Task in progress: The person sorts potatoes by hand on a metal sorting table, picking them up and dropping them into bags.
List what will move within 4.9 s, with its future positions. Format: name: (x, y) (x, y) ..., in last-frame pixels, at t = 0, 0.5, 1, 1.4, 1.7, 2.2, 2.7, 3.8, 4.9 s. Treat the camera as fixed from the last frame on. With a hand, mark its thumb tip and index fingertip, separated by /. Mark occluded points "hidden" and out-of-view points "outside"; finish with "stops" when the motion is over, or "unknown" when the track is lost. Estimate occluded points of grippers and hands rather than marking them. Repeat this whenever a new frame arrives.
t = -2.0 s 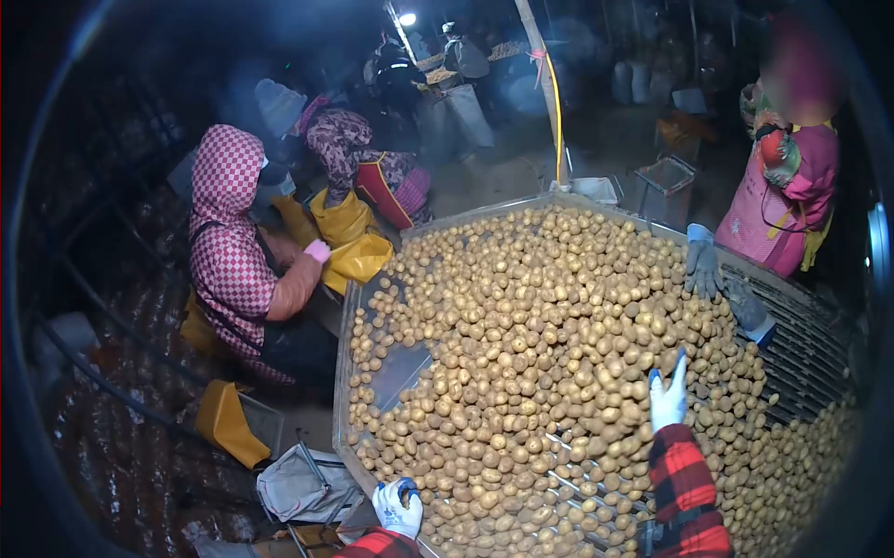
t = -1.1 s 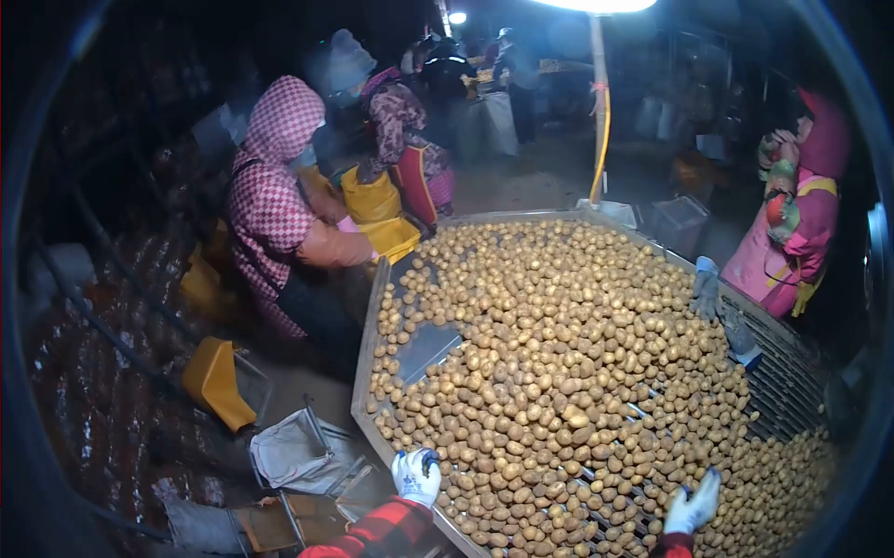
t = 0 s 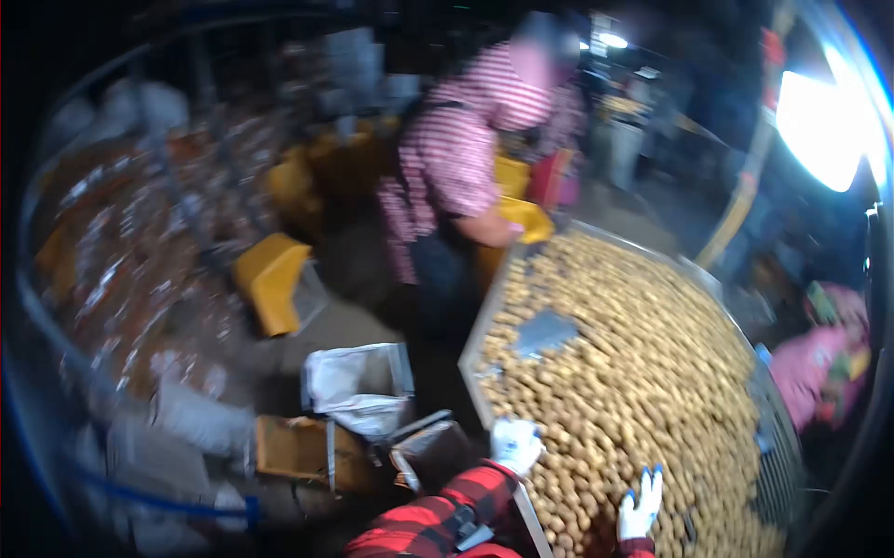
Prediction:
left hand: (536, 436)/(533, 436) (526, 431)/(531, 422) (553, 487)/(557, 469) (556, 490)/(561, 474) (555, 490)/(563, 475) (558, 490)/(564, 475) (559, 492)/(565, 476) (561, 493)/(568, 475) (647, 525)/(666, 512)
right hand: (628, 497)/(644, 471) outside unknown

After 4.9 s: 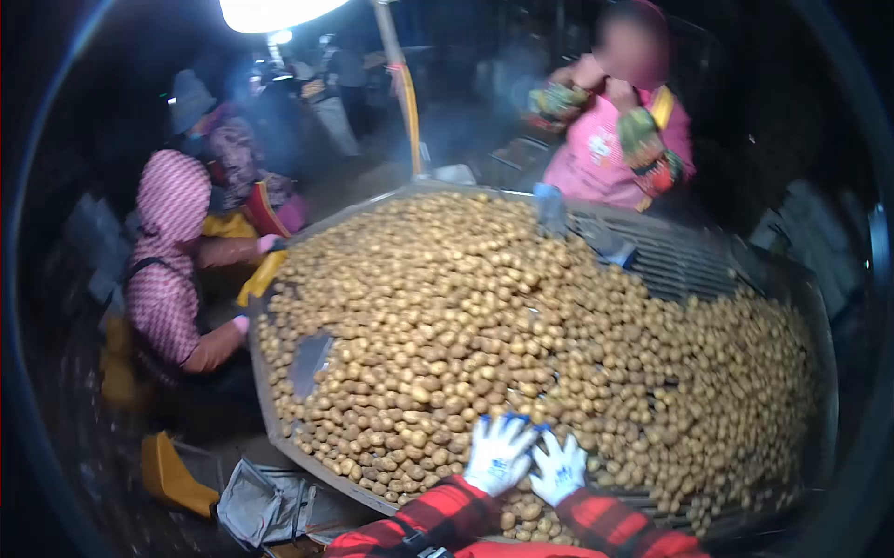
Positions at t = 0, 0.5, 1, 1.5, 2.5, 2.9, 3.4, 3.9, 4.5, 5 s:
left hand: (527, 452)/(534, 429) (473, 449)/(482, 421) (485, 468)/(492, 448) (523, 489)/(536, 469) (536, 502)/(555, 484) (534, 507)/(550, 490) (531, 484)/(538, 468) (483, 428)/(482, 415) (491, 438)/(497, 417) (502, 438)/(501, 418)
right hand: (529, 478)/(532, 449) (579, 463)/(588, 436) (596, 412)/(608, 384) (542, 527)/(540, 503) (653, 473)/(665, 449) (648, 437)/(648, 424) (581, 404)/(581, 387) (641, 331)/(652, 306) (552, 364)/(561, 330) (642, 370)/(650, 346)

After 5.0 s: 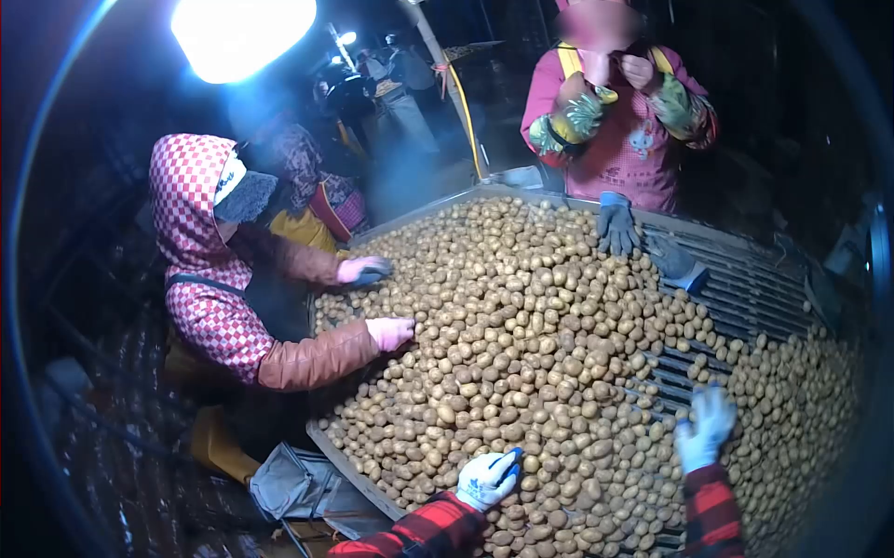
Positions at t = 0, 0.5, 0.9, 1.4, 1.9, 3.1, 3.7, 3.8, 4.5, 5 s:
small yellow-brown potatoes: hidden hidden hidden (495, 516) (499, 542) (349, 509) hidden hidden hidden hidden
left hand: (515, 472)/(518, 452) (516, 472)/(519, 450) (512, 465)/(515, 451) (498, 494)/(510, 487) (497, 541)/(512, 528) (338, 500)/(351, 490) (298, 469)/(295, 460) (314, 465)/(311, 452) (364, 449)/(361, 438) (365, 448)/(363, 437)
right hand: (686, 422)/(700, 396) (718, 415)/(741, 389) (578, 458)/(596, 429) (576, 545)/(583, 520) (541, 545)/(544, 517) (423, 535)/(412, 515) (483, 523)/(482, 497) (475, 511)/(474, 484) (407, 424)/(401, 396) (431, 382)/(419, 370)

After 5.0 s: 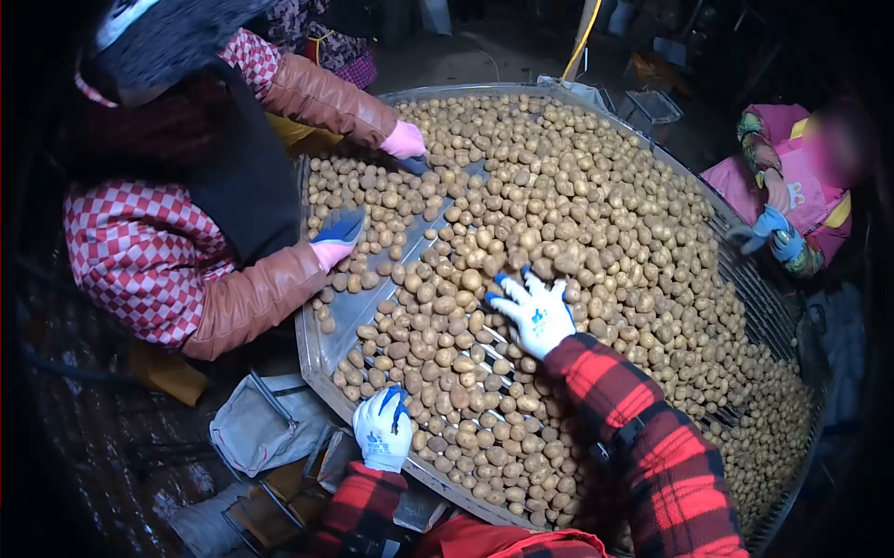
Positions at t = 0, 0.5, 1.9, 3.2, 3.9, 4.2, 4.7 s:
small brown potato: hidden hidden hidden hidden (514, 312) (495, 448) hidden
left hand: (401, 409)/(400, 394) (398, 409)/(399, 393) (397, 411)/(398, 397) (498, 183)/(505, 163) (523, 310)/(526, 297) (479, 424)/(513, 423) (377, 478)/(376, 473)
right hand: (510, 323)/(495, 303) (554, 226)/(533, 204) (626, 301)/(624, 275) (602, 313)/(603, 293) (597, 317)/(603, 295) (513, 473)/(502, 452) (515, 517)/(507, 503)

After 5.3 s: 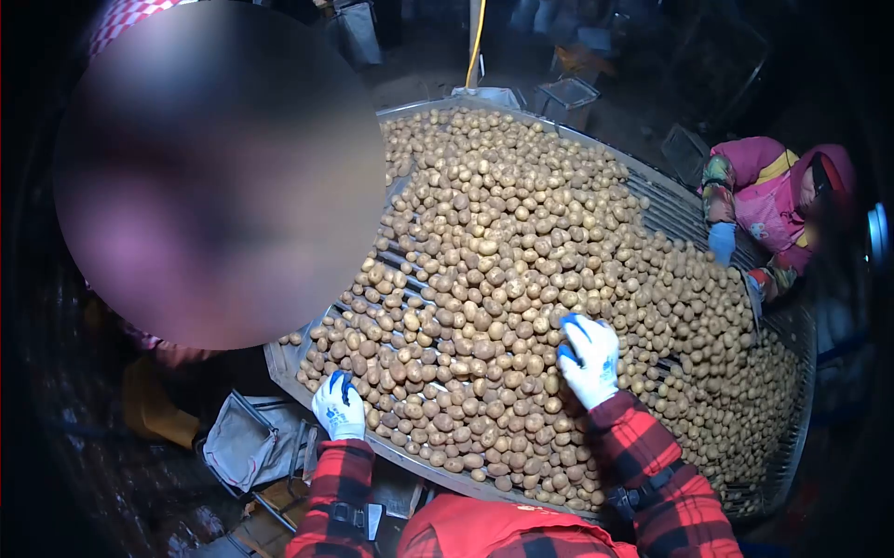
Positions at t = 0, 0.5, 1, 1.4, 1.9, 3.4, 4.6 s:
left hand: (348, 386)/(346, 377) (357, 394)/(346, 375) (358, 452)/(354, 438) (267, 442)/(260, 435) (350, 388)/(350, 376) stops
right hand: (555, 357)/(555, 329) (498, 369)/(496, 348) (452, 460)/(443, 444) (492, 451)/(488, 429) (542, 340)/(567, 293) (504, 286)/(494, 270) (490, 204)/(510, 181)

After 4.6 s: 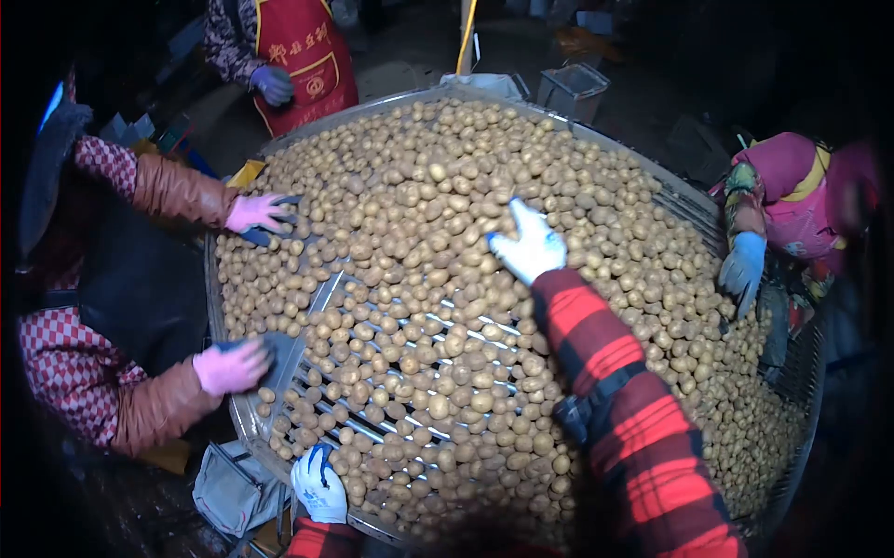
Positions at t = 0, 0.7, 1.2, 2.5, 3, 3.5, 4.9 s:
left hand: (326, 466)/(324, 450) (326, 464)/(325, 448) (345, 469)/(345, 453) (526, 352)/(520, 314) (401, 399)/(389, 359) (377, 483)/(336, 447) (364, 481)/(348, 458)
right hand: (490, 239)/(515, 203) (390, 445)/(379, 408) (638, 409)/(655, 373) (523, 339)/(540, 290) (401, 425)/(404, 373) (448, 531)/(431, 502) (351, 398)/(353, 355)

